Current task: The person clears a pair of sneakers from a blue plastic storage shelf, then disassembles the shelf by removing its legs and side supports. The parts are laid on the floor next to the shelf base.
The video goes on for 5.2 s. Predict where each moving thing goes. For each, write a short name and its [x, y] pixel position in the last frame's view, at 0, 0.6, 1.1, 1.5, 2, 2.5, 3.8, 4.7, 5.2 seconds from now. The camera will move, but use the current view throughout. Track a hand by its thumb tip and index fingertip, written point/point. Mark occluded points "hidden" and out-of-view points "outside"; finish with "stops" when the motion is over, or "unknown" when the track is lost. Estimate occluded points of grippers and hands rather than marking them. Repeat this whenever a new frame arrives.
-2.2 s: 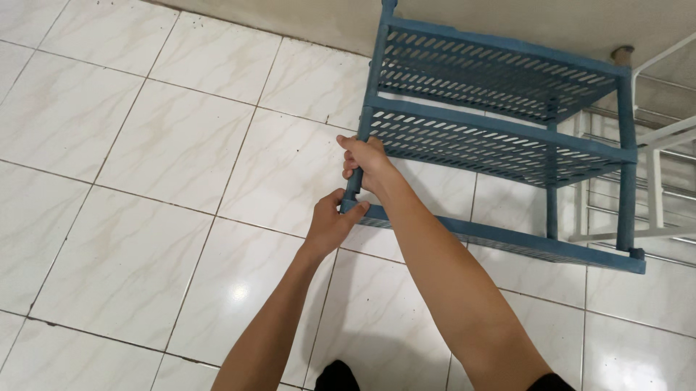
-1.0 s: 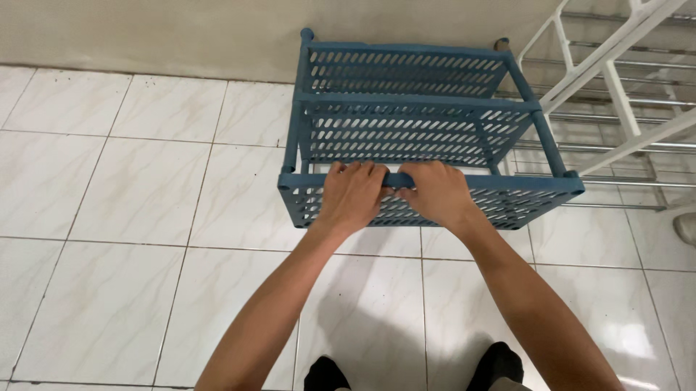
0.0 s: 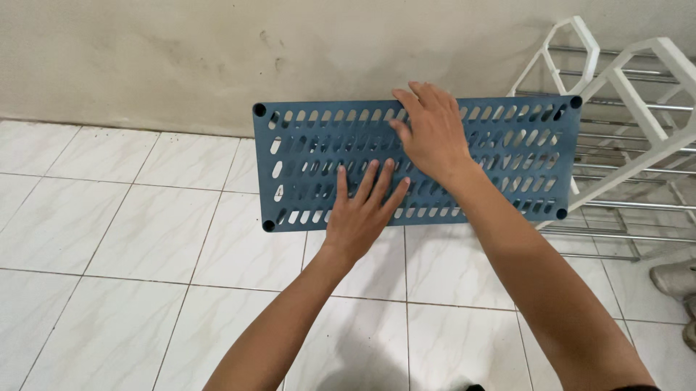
blue plastic shelf rack: [391, 174] [382, 200] [387, 213] [416, 218] [398, 208] stops
blue perforated shelf panel: [413, 163] [400, 133] [385, 132] [384, 132] [380, 133] [393, 130] [376, 130] [390, 128] [392, 129]
blue plastic tube leg: hidden hidden [495, 222] [518, 210] [500, 228] [531, 188] [531, 196] [522, 196] [522, 196]
left hand: [383, 209]/[404, 178] [355, 176]/[390, 144] [348, 189]/[383, 140] [418, 194]/[431, 141] [536, 188]/[560, 166] [537, 173]/[559, 149] [527, 175]/[545, 152] [392, 182]/[398, 162] [306, 171]/[264, 136]
right hand: [394, 122]/[397, 91] [485, 191]/[491, 155] [526, 187]/[538, 151] [513, 182]/[519, 171] [544, 180]/[525, 174] [505, 183]/[507, 182] [523, 175]/[534, 168] [400, 177]/[380, 143] [311, 180]/[303, 142]

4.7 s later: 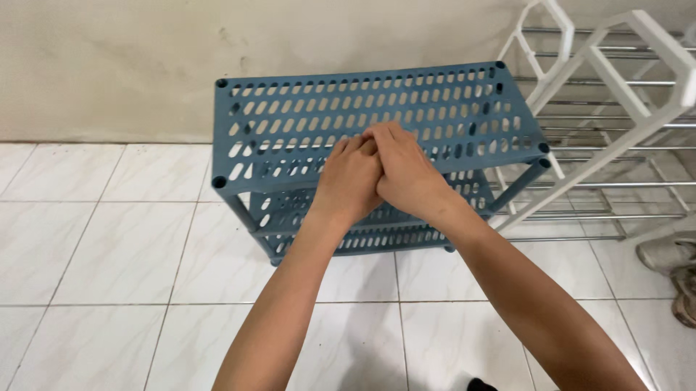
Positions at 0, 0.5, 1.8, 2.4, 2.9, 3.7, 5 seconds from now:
blue plastic shelf rack: [375, 217] [375, 217] [395, 202] [394, 202] [396, 199] [396, 196] [389, 202]
blue perforated shelf panel: [375, 122] [378, 122] [381, 120] [381, 120] [376, 117] [367, 104] [407, 132]
left hand: [382, 176]/[386, 156] [295, 169]/[249, 136] [258, 191]/[258, 191] [260, 192]/[261, 186] [281, 190]/[280, 198] [273, 180]/[262, 198] [294, 174]/[278, 149]
right hand: [389, 170]/[367, 138] [300, 179]/[289, 140] [265, 187]/[258, 163] [268, 187]/[258, 168] [269, 193]/[257, 172] [270, 175]/[256, 156] [312, 210]/[308, 201]

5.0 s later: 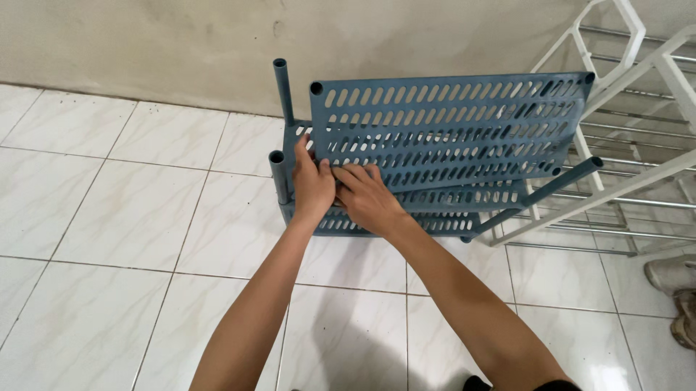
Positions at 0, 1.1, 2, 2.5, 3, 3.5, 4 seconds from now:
blue perforated shelf panel: [446, 130] [435, 133] [431, 132] [441, 127] [493, 104] [520, 149] [496, 191]
left hand: [323, 162]/[309, 135] [329, 168]/[306, 139] [399, 160]/[379, 123] [392, 147]/[369, 112] [396, 144]/[362, 113] [415, 172]/[378, 139] [449, 218]/[432, 181]
right hand: [338, 201]/[335, 191] [477, 173]/[502, 136] [476, 158]/[517, 128] [488, 156]/[520, 122] [517, 149]/[570, 104] [532, 186]/[588, 162] [533, 206]/[562, 209]

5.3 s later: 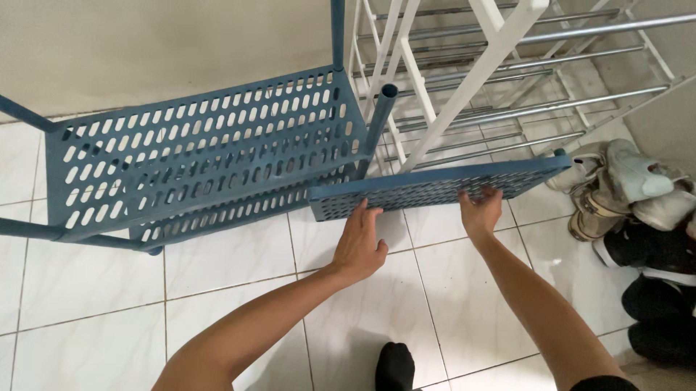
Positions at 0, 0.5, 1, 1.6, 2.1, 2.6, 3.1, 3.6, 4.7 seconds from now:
blue perforated shelf panel: [435, 185] [436, 185] [447, 182] [440, 190] [443, 190] [444, 186] [448, 195] [450, 193] [456, 203]
left hand: [380, 242]/[377, 209] [388, 245]/[384, 214] [378, 210]/[384, 190] [376, 192]/[382, 174] [382, 197]/[382, 174] [388, 211]/[385, 182] [385, 227]/[385, 193] [375, 242]/[379, 206] [316, 182]/[325, 153]
right hand: [461, 193]/[484, 190] [461, 184]/[491, 183] [441, 194]/[449, 167] [438, 174]/[437, 164] [438, 181]/[447, 153] [433, 193]/[437, 166] [416, 205]/[418, 183] [401, 206]/[402, 196] [385, 174]/[392, 151]

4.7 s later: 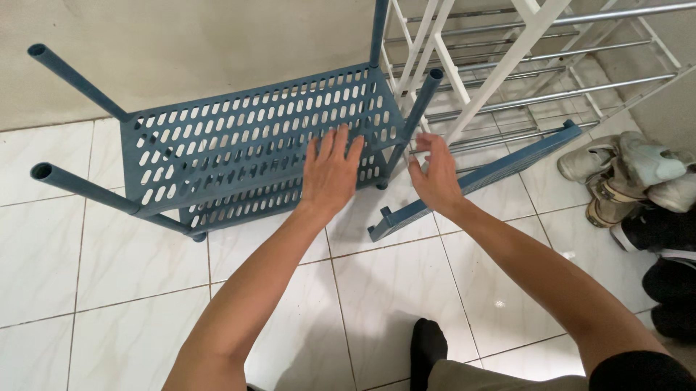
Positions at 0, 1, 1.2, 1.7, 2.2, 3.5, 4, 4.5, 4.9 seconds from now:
blue plastic shelf rack: [261, 141] [253, 148] [252, 146] [243, 147] [242, 149] [238, 149] [209, 149] stops
blue plastic tube leg: [420, 105] [408, 125] [409, 124] [402, 119] [402, 126] [411, 108] [386, 143] [375, 163] [369, 197]
left hand: [349, 168]/[357, 141] [309, 190]/[310, 159] [311, 193]/[312, 160] [308, 192]/[306, 157] [351, 181]/[341, 144] [342, 178]/[332, 144] [323, 175]/[309, 149] [384, 185]/[369, 155] [350, 216]/[355, 205]
right hand: [411, 161]/[418, 139] [390, 117]/[393, 134] [390, 116]/[394, 129] [378, 128]/[400, 137] [378, 126]/[392, 144] [397, 113]/[402, 117] [379, 142]/[377, 146] [373, 163]/[372, 165] [393, 191]/[401, 185]

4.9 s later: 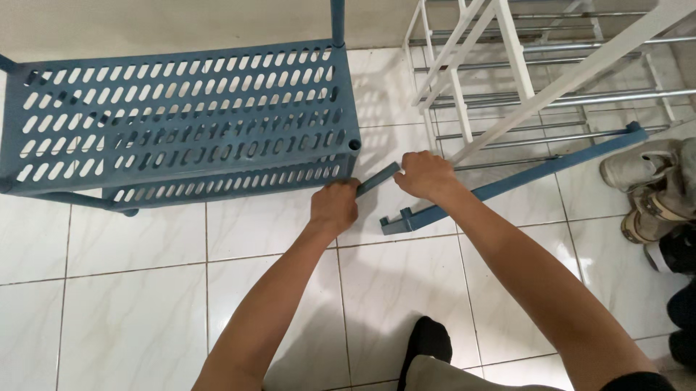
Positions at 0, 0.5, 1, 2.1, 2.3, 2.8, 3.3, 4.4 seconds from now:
blue plastic shelf rack: [185, 117] [185, 117] [184, 115] [210, 151] [218, 154] [224, 153] [220, 156] [216, 157]
blue plastic tube leg: [370, 184] [355, 211] [348, 216] stops
blue plastic tube leg: [337, 18] [337, 18] [337, 18] [337, 18] [337, 18] [337, 18] [312, 5] [298, 39]
left hand: [347, 202]/[354, 190] [332, 218]/[340, 209] [334, 197]/[344, 189] [261, 193]/[286, 147] [300, 199]/[289, 157] [314, 138]/[303, 106] [313, 129]/[302, 97] [307, 124]/[297, 94]
right hand: [397, 178]/[408, 172] [394, 187]/[394, 177] [353, 152]/[359, 112] [357, 122]/[370, 106] [360, 125]/[374, 113] [367, 123]/[391, 91] [355, 65]/[366, 55] [365, 90]/[376, 91]

